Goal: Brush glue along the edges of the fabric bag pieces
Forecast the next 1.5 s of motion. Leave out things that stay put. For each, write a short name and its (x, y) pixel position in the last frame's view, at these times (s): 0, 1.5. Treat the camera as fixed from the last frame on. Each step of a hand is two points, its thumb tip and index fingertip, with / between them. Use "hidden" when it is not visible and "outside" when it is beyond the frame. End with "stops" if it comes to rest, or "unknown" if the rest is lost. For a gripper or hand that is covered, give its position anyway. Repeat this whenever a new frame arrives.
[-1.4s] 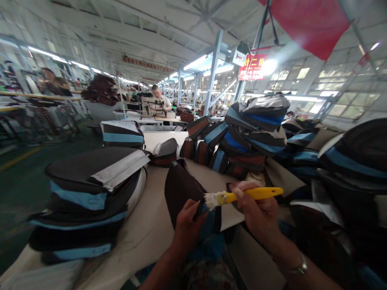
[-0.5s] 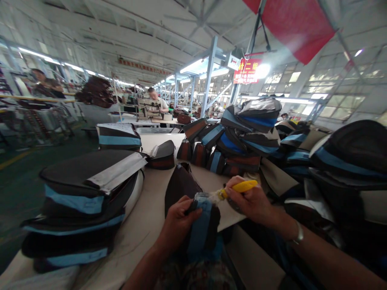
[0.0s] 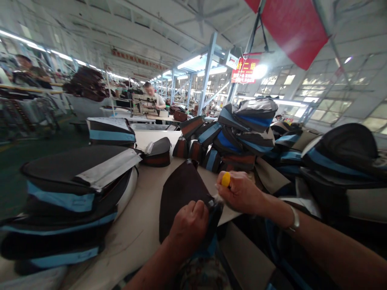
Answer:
dark bag piece with blue stripe: (187, 201) (190, 214)
left hand: (202, 213)/(204, 214) (177, 207)/(181, 204)

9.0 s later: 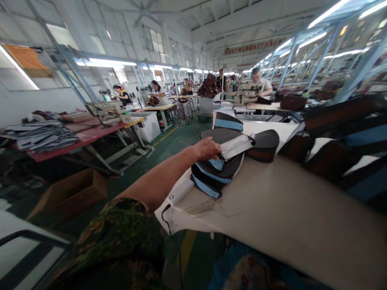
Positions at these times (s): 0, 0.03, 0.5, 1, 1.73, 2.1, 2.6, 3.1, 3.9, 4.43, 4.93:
dark bag piece with blue stripe and white lining: (225, 147) (225, 147) (237, 129) (293, 176) (336, 204) (345, 209) (369, 218) (367, 216) (367, 220) (373, 226) (340, 228)
left hand: (218, 160)/(223, 155) (219, 160)/(223, 157) (238, 109)/(231, 114) (277, 170)/(271, 177) (332, 214)/(331, 207) (353, 219)/(351, 214) outside outside outside outside (319, 201)/(308, 193)

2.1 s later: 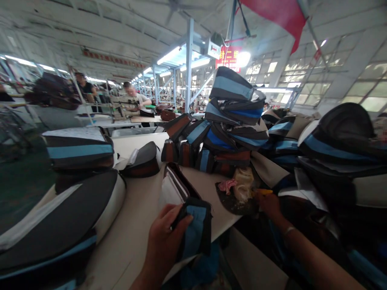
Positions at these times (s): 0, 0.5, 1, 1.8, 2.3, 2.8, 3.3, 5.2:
yellow-handled glue brush: (247, 193) (242, 188) (240, 197) (238, 196) (225, 190) (214, 208) (188, 203) (260, 205)
dark bag piece with blue stripe and white lining: (184, 209) (192, 210) (190, 210) (194, 209) (198, 210) (182, 234) (159, 244) (170, 223)
left hand: (188, 216)/(189, 210) (205, 209)/(209, 203) (203, 208)/(207, 207) (215, 222)/(215, 222) (223, 228)/(223, 235) (167, 220)/(160, 216) (153, 244)/(155, 229) (153, 220)/(146, 206)

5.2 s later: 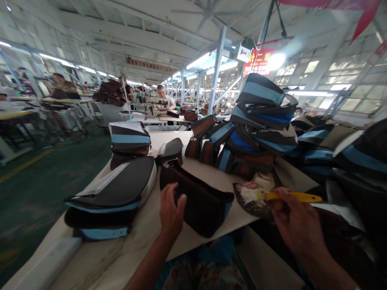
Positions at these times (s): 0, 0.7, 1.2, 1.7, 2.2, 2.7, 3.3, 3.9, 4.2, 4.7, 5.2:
yellow-handled glue brush: (279, 196) (270, 195) (253, 175) (235, 189) (241, 191) (232, 199) (236, 200) (238, 196) (229, 198) (200, 197) (219, 172)
dark bag piece with blue stripe and white lining: (197, 199) (191, 194) (192, 193) (190, 197) (187, 200) (188, 203) (192, 203) (192, 205) (198, 220) (188, 224) (201, 223)
left hand: (185, 193)/(178, 183) (225, 195)/(218, 191) (225, 213)/(212, 203) (213, 212)/(203, 201) (199, 206)/(198, 200) (200, 209)/(201, 209) (207, 218)/(210, 213) (205, 219)/(209, 214) (178, 206)/(174, 202) (177, 224)/(170, 208) (190, 213)/(195, 207)
right hand: (279, 192)/(280, 192) (272, 191)/(277, 199) (257, 170)/(256, 178) (239, 188)/(235, 187) (234, 188)/(233, 188) (228, 192)/(226, 193) (228, 200)/(228, 203) (231, 196)/(234, 201) (232, 186)/(237, 197) (209, 188)/(212, 198) (213, 169)/(214, 174)

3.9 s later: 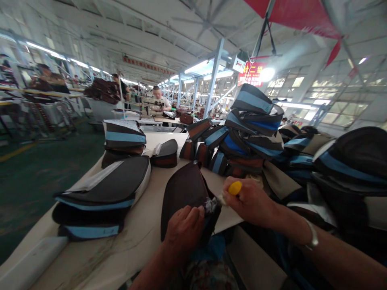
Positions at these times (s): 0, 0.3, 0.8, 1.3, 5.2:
yellow-handled glue brush: (231, 191) (223, 194) (196, 193) (215, 169) (288, 202)
dark bag piece with blue stripe and white lining: (187, 201) (193, 215) (184, 219) (197, 216) (221, 108)
dark bag piece with brown stripe: (164, 154) (164, 154) (164, 154) (164, 154) (196, 187)
left hand: (200, 213)/(204, 209) (174, 202)/(171, 198) (173, 219)/(167, 204) (186, 207)/(191, 203) (200, 211)/(195, 214)
right hand: (225, 191)/(227, 196) (226, 183)/(229, 193) (204, 184)/(207, 194) (210, 166)/(210, 171) (287, 200)/(287, 200)

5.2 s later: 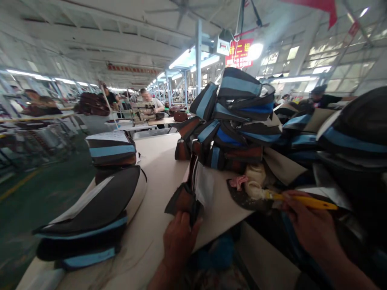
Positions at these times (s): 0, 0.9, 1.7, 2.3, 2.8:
yellow-handled glue brush: (290, 199) hidden (267, 173) (249, 189) (236, 187)
dark bag piece with brown stripe: (190, 193) (198, 197) (200, 201) stops
left hand: (195, 221)/(190, 225) (194, 221)/(194, 218) (211, 209)/(215, 201) stops

